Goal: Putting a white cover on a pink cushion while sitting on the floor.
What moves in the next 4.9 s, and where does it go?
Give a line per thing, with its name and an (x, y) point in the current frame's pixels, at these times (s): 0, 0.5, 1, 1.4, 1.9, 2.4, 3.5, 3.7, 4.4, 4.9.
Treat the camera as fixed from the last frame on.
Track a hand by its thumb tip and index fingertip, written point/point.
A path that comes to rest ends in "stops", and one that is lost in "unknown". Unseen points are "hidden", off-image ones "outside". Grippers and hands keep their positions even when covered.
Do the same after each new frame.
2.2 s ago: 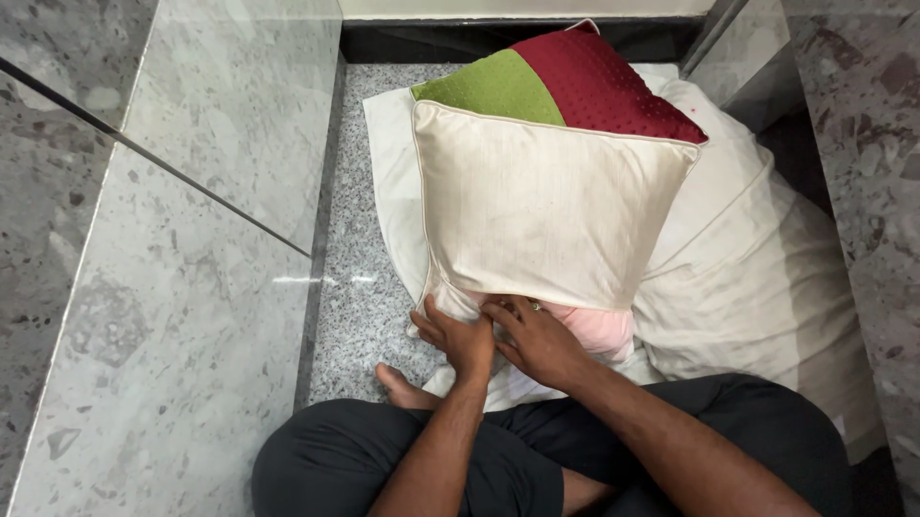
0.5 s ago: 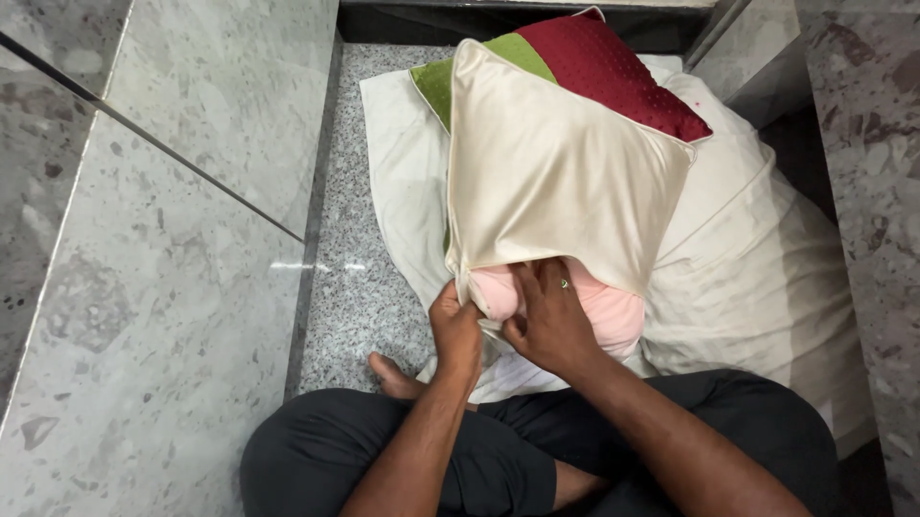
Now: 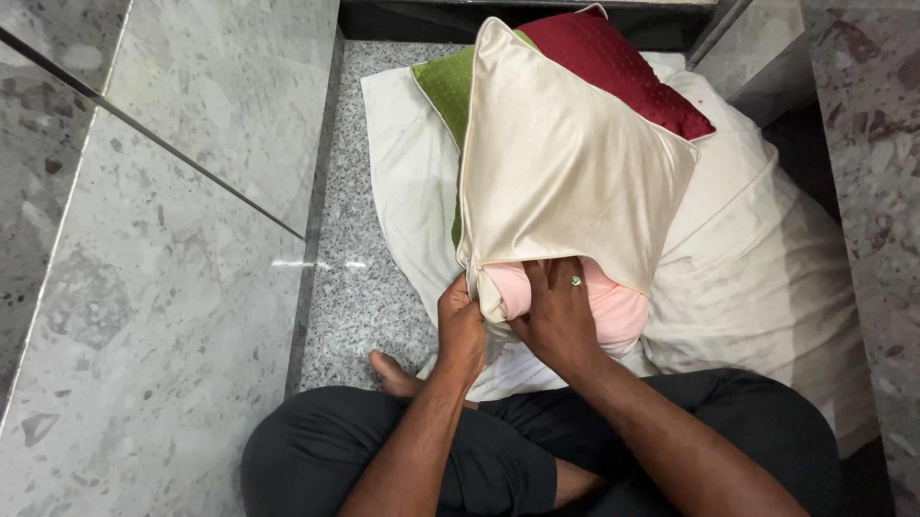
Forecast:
cream, green and red satin cushion cover: (568, 172) (559, 170) (546, 179) (541, 194) (530, 210) (530, 208) (528, 203) (526, 203) (496, 187) (478, 183)
pink and white cushion insert: (568, 299) (557, 287) (515, 297) (516, 317) (532, 329) (547, 329) (552, 326) (553, 325) (545, 316) (534, 319)
left hand: (496, 290)/(500, 263) (470, 279)/(474, 260) (447, 271)/(441, 255) (461, 272)/(439, 264) (510, 307)/(511, 251) (534, 325)/(552, 268) (553, 317)/(561, 257) (551, 315)/(561, 256) (526, 282)/(552, 254) (516, 272)/(544, 250)
right hand: (514, 316)/(529, 246) (558, 285)/(541, 256) (543, 297)/(534, 277) (534, 288)/(533, 277) (542, 293)/(546, 272) (566, 267)/(571, 223) (566, 250)/(595, 199) (576, 246)/(606, 196) (615, 235)/(623, 189) (577, 265)/(583, 199)

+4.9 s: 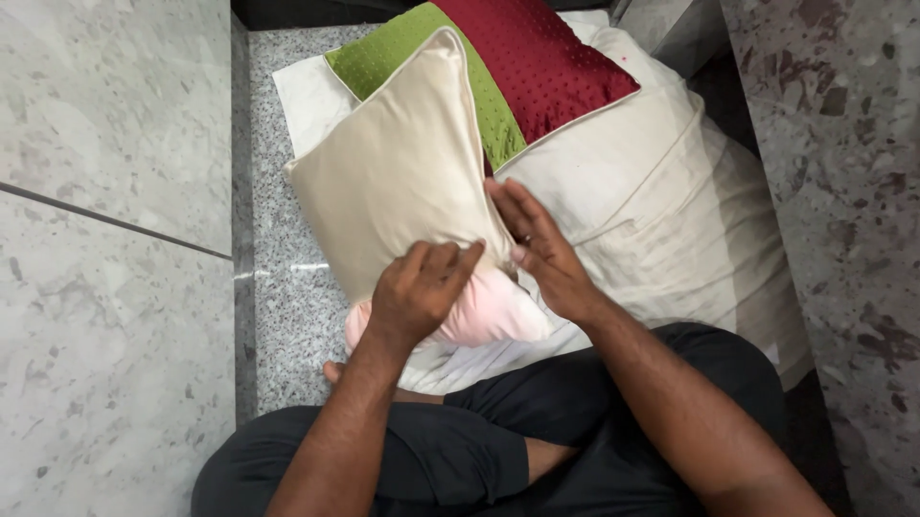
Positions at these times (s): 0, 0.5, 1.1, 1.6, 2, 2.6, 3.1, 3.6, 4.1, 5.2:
cream, green and red satin cushion cover: (395, 180) (346, 140) (356, 237) (371, 234) (385, 230) (317, 191) (389, 207) (412, 217) (414, 219) (421, 239)
pink and white cushion insert: (474, 312) (447, 266) (545, 254) (549, 250) (544, 255) (485, 241) (500, 245) (557, 244) stops
left hand: (452, 265)/(476, 240) (373, 218)/(393, 194) (496, 255)/(499, 205) (509, 249)/(488, 204) (501, 248)/(493, 209) (377, 193)/(374, 169) (419, 241)/(362, 197) (459, 257)/(426, 220) (459, 260)/(426, 220) (375, 234)/(360, 247)
right hand: (508, 250)/(507, 181) (466, 314)/(479, 245) (537, 236)/(563, 204) (562, 243)/(593, 216) (522, 262)/(529, 230) (526, 264)/(529, 259) (541, 261)/(558, 224) (487, 282)/(480, 231) (481, 284)/(481, 242) (484, 275)/(476, 235)

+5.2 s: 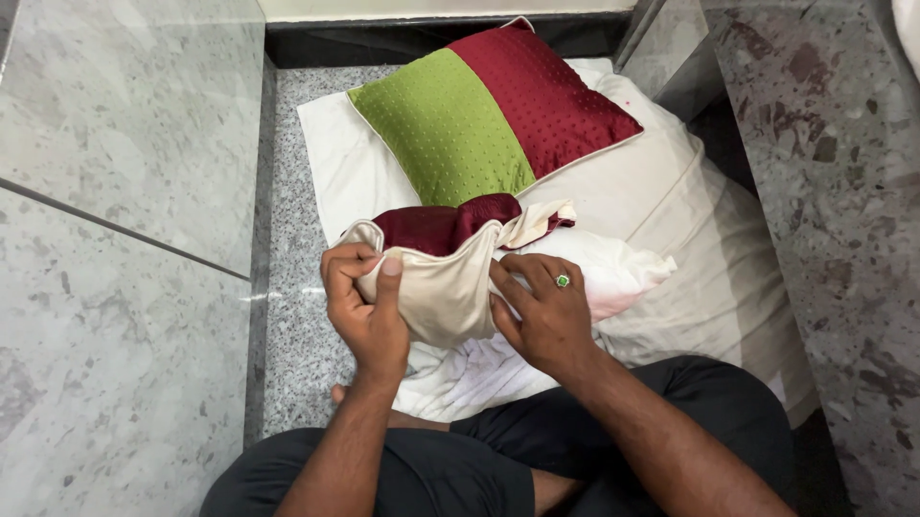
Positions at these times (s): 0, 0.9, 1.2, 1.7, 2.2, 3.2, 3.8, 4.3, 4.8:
cream, green and red satin cushion cover: (438, 266) (402, 266) (405, 261) (399, 250) (396, 253) (407, 275) (406, 277) (395, 284) (385, 280)
pink and white cushion insert: (568, 276) (546, 271) (546, 270) (546, 265) (546, 272) (550, 274) (545, 271) stops
left hand: (396, 260)/(381, 271) (315, 238)/(310, 262) (330, 238)/(319, 258) (445, 259)/(423, 226) (433, 254)/(425, 246) (410, 243)/(397, 255) (401, 243)/(390, 256) (390, 252)/(378, 257) (417, 266)/(425, 245)
right hand: (496, 302)/(490, 264) (514, 292)/(506, 273) (523, 291)/(512, 269) (513, 296)/(504, 257) (452, 311)/(462, 256) (466, 293)/(469, 263) (479, 284)/(478, 258) (524, 262)/(514, 253) (469, 329)/(485, 261)

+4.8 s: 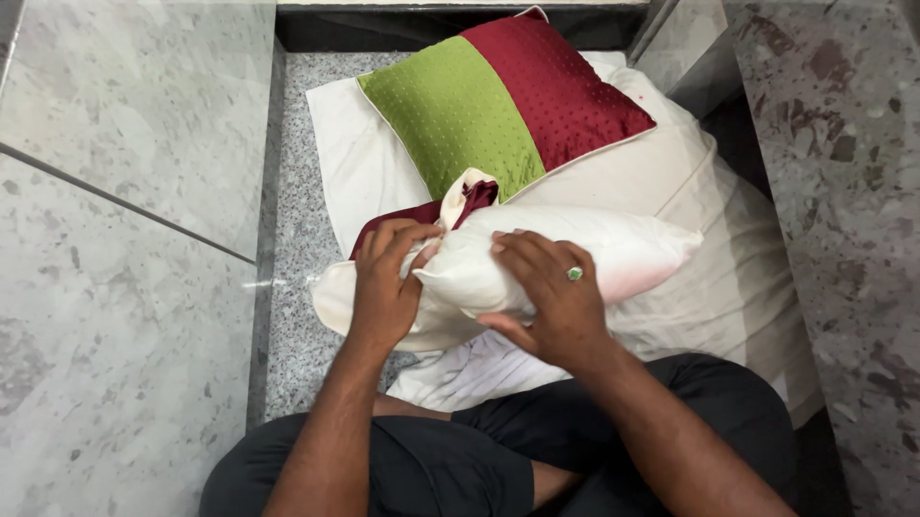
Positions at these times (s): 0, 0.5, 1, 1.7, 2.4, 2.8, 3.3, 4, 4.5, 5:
cream, green and red satin cushion cover: (395, 266) (394, 267) (391, 263) (433, 184) (436, 146) (526, 225) (507, 211) (540, 204) (548, 198) (550, 195)
pink and white cushion insert: (553, 258) (553, 253) (544, 260) (581, 227) (466, 295) (424, 350) (415, 307) (404, 298) (405, 290) (422, 281)
left hand: (428, 253)/(437, 232) (428, 261)/(442, 231) (424, 260)/(429, 230) (380, 246)/(340, 236) (412, 279)/(342, 191) (466, 329)/(456, 219) (481, 337)/(395, 249) (500, 321)/(432, 229) (495, 327)/(489, 255) (460, 310)/(466, 265)
right hand: (479, 318)/(499, 250) (496, 305)/(518, 228) (546, 319)/(545, 211) (605, 231)/(624, 197) (531, 283)/(521, 250) (463, 349)/(461, 329) (472, 330)/(470, 314) (492, 285)/(490, 258) (478, 277)/(481, 247) (506, 241)/(506, 230)

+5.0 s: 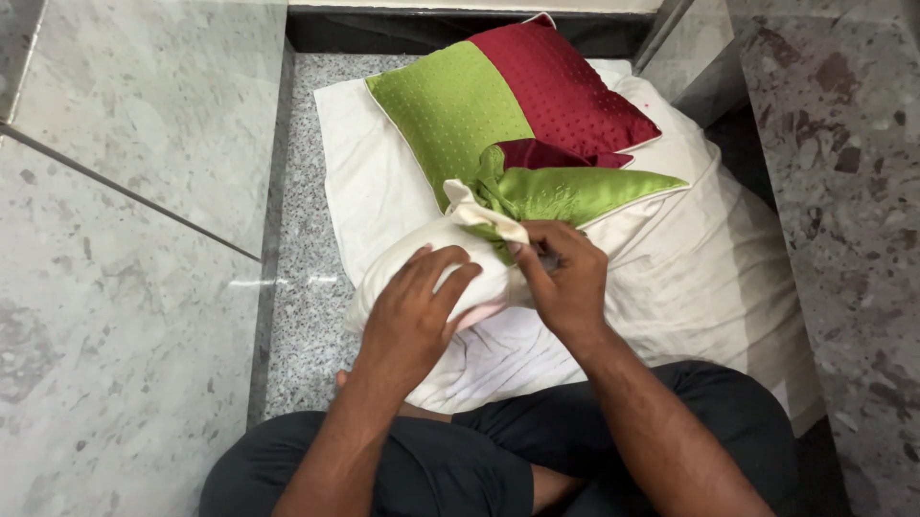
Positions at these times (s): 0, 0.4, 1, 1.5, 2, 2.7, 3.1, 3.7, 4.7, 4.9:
cream, green and red satin cushion cover: (561, 198) (554, 199) (550, 204) (550, 202) (551, 201) (547, 201) (545, 199) (547, 203) (541, 209) (541, 209)
pink and white cushion insert: (431, 280) (429, 281) (427, 284) (427, 285) (426, 283) (432, 283) (426, 286) (425, 287) (414, 288) (414, 288)
left hand: (468, 310)/(476, 265) (503, 311)/(493, 262) (499, 298)/(463, 244) (494, 310)/(462, 235) (486, 306)/(456, 234) (458, 311)/(439, 235) (493, 318)/(447, 244) (510, 310)/(470, 246) (504, 303)/(457, 256) (499, 307)/(453, 261)
right hand: (516, 242)/(516, 231) (516, 238)/(521, 223) (489, 283)/(495, 245) (502, 269)/(497, 245) (504, 274)/(494, 247) (541, 257)/(529, 235) (527, 264)/(524, 228) (521, 269)/(518, 234) (507, 283)/(505, 244) (508, 284)/(504, 246)

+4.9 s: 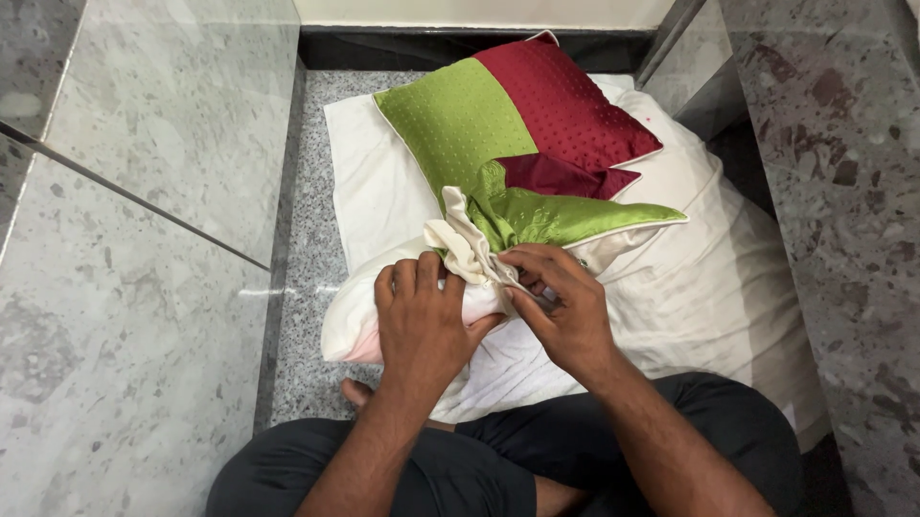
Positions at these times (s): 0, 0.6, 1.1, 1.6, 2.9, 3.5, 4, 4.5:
cream, green and red satin cushion cover: (540, 221) (544, 217) (553, 216) (547, 226) (542, 224) (553, 231) (553, 235) (564, 225)
pink and white cushion insert: (417, 299) (419, 297) (415, 300) (403, 315) (400, 314) (392, 316) (391, 318) (397, 311)
left hand: (500, 317)/(455, 271) (505, 321)/(461, 271) (501, 323)/(453, 250) (511, 323)/(462, 252) (504, 320)/(464, 264) (526, 327)/(477, 259) (526, 331)/(492, 262) (520, 334)/(498, 252)
right hand: (509, 294)/(505, 257) (529, 275)/(527, 244) (536, 272)/(539, 242) (516, 299)/(515, 268) (603, 252)/(606, 227) (524, 302)/(528, 264) (528, 287)/(541, 273) (571, 259)/(584, 247)

